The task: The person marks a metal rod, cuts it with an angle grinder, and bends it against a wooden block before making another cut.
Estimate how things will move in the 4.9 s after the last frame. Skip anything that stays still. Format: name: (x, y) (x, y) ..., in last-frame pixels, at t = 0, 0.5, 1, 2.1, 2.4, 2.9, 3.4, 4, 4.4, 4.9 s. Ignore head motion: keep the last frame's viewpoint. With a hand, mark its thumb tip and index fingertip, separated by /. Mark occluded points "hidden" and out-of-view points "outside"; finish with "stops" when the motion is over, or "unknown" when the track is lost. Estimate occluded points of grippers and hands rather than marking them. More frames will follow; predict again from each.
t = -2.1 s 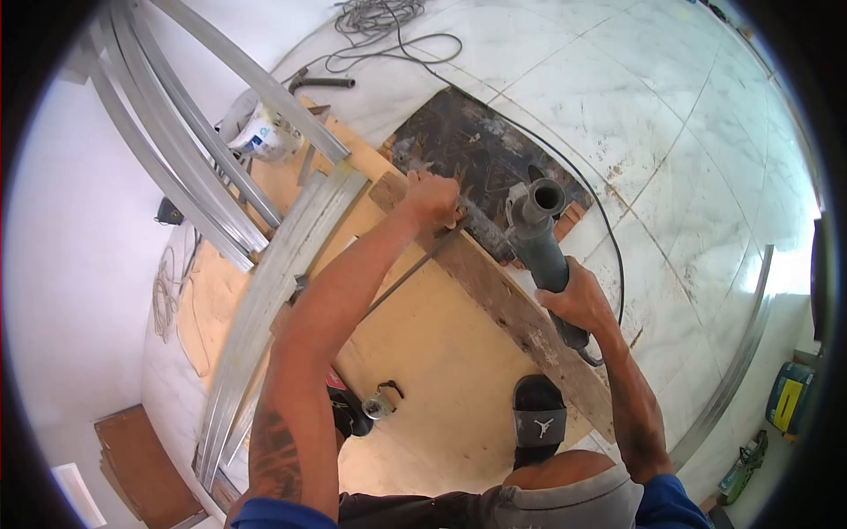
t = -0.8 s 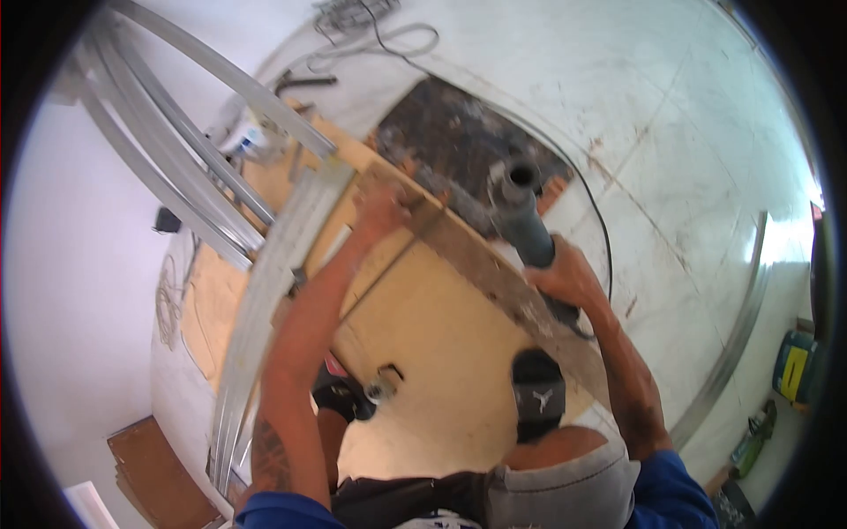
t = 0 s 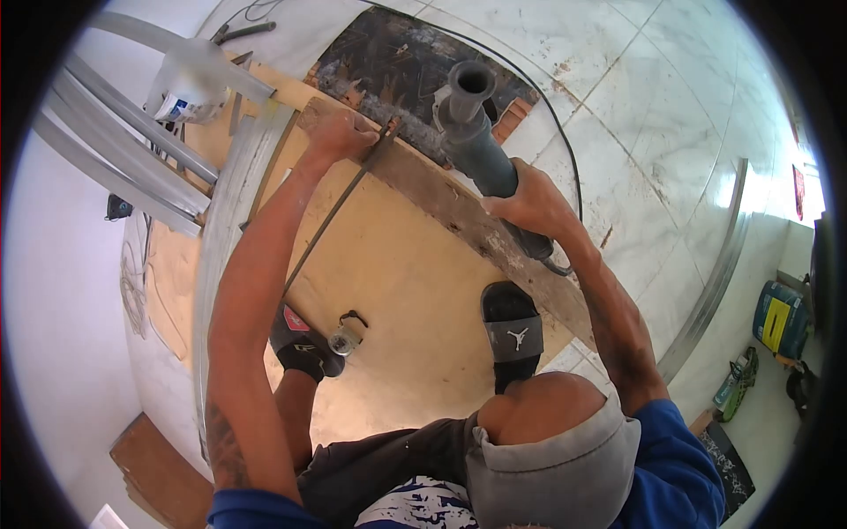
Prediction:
gray angle grinder: (483, 161) (497, 161) (495, 161) (499, 161) (496, 161) (491, 163) (488, 161) (492, 157) (484, 161) (399, 188)
left hand: (374, 136)/(365, 133) (373, 138)/(358, 139) (373, 132)/(358, 132) (340, 192)/(333, 186) (334, 218)/(329, 209) (332, 218)/(325, 209) (331, 221)/(325, 212) (336, 145)/(328, 145) (331, 123)/(329, 137) (320, 218)/(336, 220)
right hand: (491, 206)/(504, 182) (494, 194)/(502, 184) (495, 194)/(503, 183) (497, 195)/(506, 184) (494, 197)/(503, 184) (492, 198)/(502, 185) (488, 199)/(498, 183) (499, 198)/(506, 180) (495, 203)/(505, 183) (417, 230)/(429, 197)

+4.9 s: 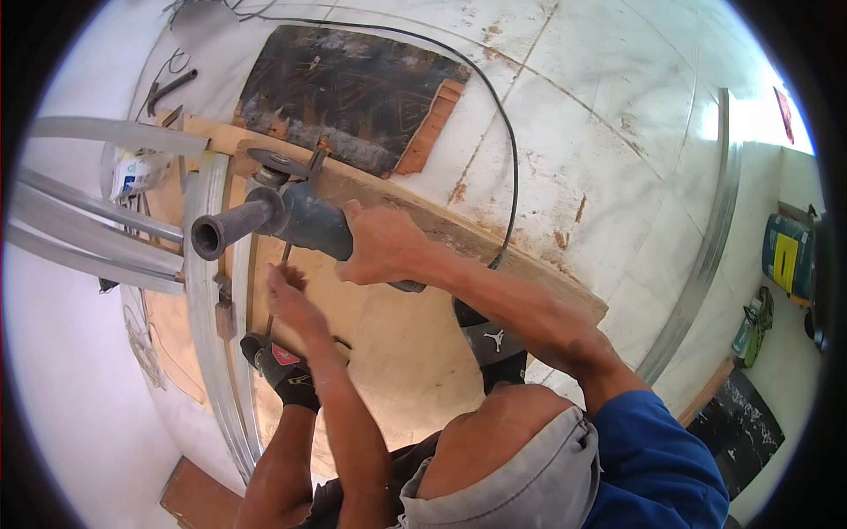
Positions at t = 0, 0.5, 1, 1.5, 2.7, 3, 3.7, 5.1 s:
gray angle grinder: (324, 225) (318, 249) (318, 243) (320, 242) (381, 159) (385, 189) (406, 176) (392, 189)
left hand: (269, 266)/(288, 261) (293, 257)/(319, 235) (294, 258)/(321, 237) (296, 257)/(322, 236) (264, 163)/(261, 162) (242, 196)/(251, 204) (306, 164)/(304, 157) (296, 242)/(291, 240)
right hand: (350, 266)/(360, 223) (341, 283)/(351, 233) (343, 282)/(356, 236) (344, 282)/(358, 236) (386, 203)/(403, 166) (391, 230)/(410, 193) (404, 219)/(424, 186) (399, 233)/(420, 190)

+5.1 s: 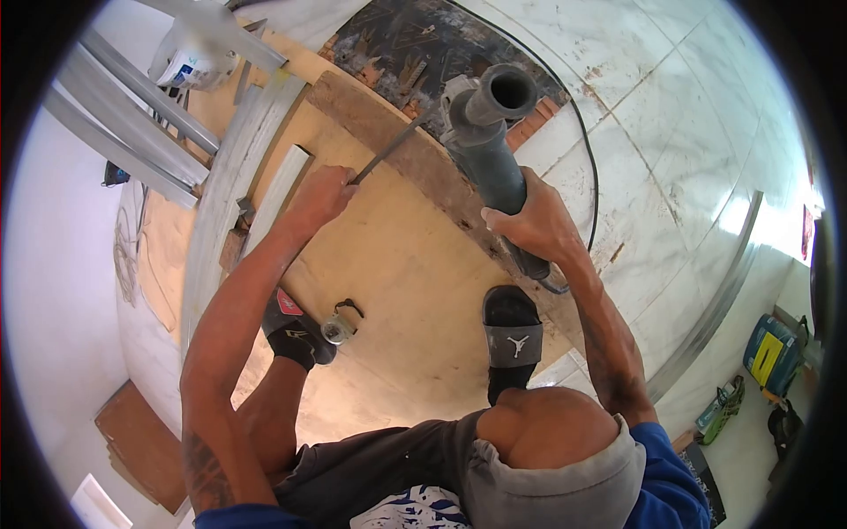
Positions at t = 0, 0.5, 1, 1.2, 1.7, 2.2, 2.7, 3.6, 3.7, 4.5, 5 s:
gray angle grinder: (492, 172) (442, 164) (437, 155) (425, 154) stops
left hand: (355, 190)/(348, 186) (353, 189)/(345, 170) (405, 171)/(384, 132) (391, 170)/(372, 135) (414, 162)/(411, 162) (441, 152)/(422, 158) (443, 152)/(406, 161) (435, 153)/(428, 161) stops
right hand: (490, 214)/(511, 183) (453, 211)/(472, 175) (444, 202)/(463, 173) (439, 203)/(458, 168) (429, 204)/(454, 164) (433, 199)/(455, 169) stops

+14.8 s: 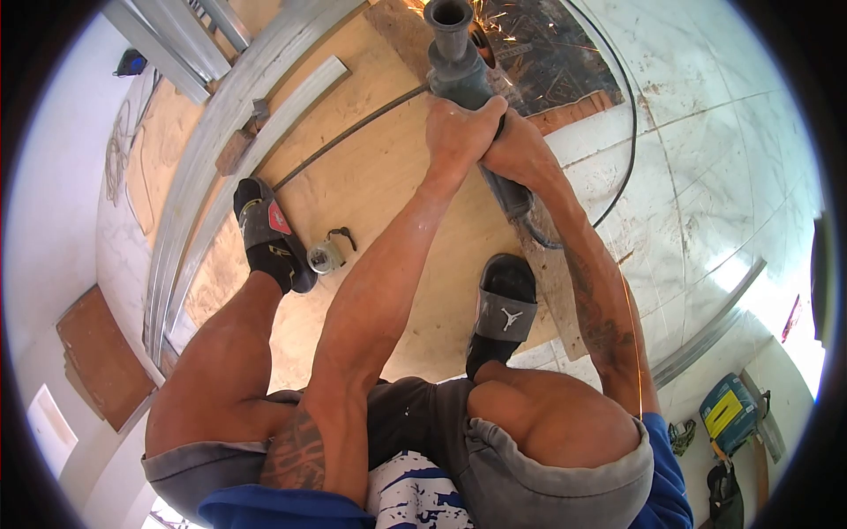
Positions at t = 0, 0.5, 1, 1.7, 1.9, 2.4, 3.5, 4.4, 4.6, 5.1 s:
left hand: (489, 102)/(476, 114) (498, 104)/(481, 118) (493, 102)/(478, 116) (495, 104)/(479, 115) (499, 104)/(481, 118) (501, 107)/(455, 109) (501, 107)/(474, 112) (502, 106)/(456, 107) (502, 106)/(454, 107) (502, 106)/(465, 107)
right hand: (465, 139)/(487, 124) (470, 144)/(493, 123) (467, 161)/(478, 135) (473, 164)/(484, 139) stops

